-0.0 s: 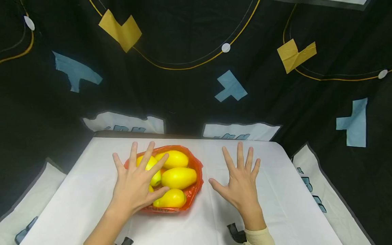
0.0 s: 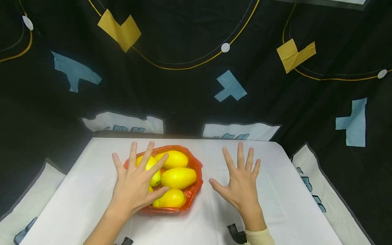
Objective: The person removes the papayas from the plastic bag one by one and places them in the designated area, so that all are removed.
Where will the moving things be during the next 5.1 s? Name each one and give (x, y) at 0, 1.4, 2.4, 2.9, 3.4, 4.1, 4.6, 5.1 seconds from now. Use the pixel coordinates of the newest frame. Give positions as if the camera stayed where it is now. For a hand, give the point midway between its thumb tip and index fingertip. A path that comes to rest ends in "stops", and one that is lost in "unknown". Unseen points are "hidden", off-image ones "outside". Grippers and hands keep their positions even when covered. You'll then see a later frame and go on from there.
long yellow papaya: (179, 178) (179, 178) (179, 178) (179, 178) (179, 178) (177, 178) (178, 173) (185, 165)

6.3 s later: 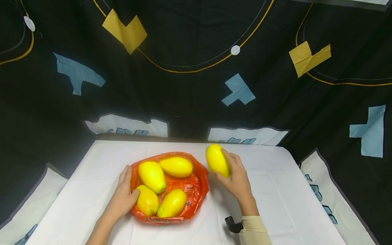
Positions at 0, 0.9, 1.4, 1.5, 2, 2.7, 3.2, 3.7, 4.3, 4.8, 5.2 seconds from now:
long yellow papaya: (218, 162) (226, 173) stops
right hand: (214, 160) (222, 168) (222, 169) (222, 169) (223, 166) (218, 159) (211, 159) (199, 163) (181, 176) (170, 190) (166, 196)

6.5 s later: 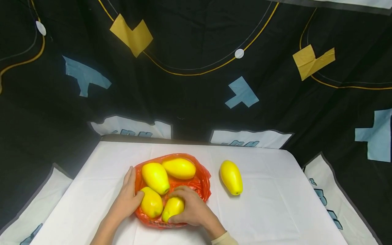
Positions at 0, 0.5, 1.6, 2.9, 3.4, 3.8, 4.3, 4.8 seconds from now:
small yellow papaya: (175, 208) (176, 208) (198, 184) (235, 174) (247, 176) (256, 181) (259, 186) (257, 190)
right hand: (163, 207) (165, 207) (187, 182) (225, 172) (238, 174) (247, 178) (250, 182) (249, 185)

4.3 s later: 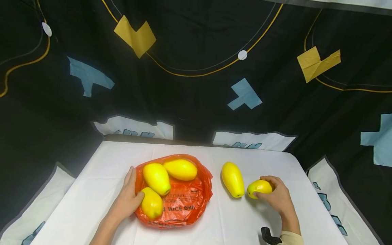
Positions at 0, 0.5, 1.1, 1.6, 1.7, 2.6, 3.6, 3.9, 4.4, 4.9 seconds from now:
small yellow papaya: (260, 189) (259, 193) (258, 191) (254, 184) stops
right hand: (252, 184) (251, 188) (254, 180) (253, 173) (250, 172) (216, 167) (188, 164) (178, 163) (168, 163) (160, 166)

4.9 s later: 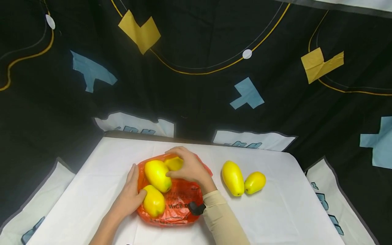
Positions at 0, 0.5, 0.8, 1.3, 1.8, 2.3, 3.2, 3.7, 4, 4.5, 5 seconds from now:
plump yellow papaya: (157, 176) (157, 176) (158, 175) (157, 176) (159, 178) (161, 179) (175, 172) (186, 168) (195, 165) (207, 162) (220, 162)
right hand: (162, 163) (154, 170) (151, 174) (150, 175) (150, 178) (152, 178) (167, 171) (179, 166) (187, 163) (199, 160) (212, 160)

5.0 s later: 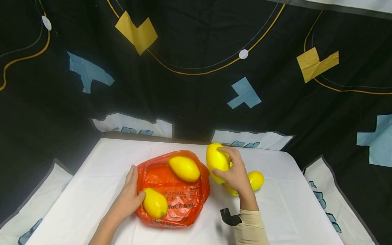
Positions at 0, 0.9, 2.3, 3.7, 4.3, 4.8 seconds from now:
plump yellow papaya: (218, 162) (238, 165) (260, 174) (271, 183) (273, 188) (272, 193)
right hand: (210, 159) (230, 162) (252, 169) (265, 177) (266, 182) (265, 185)

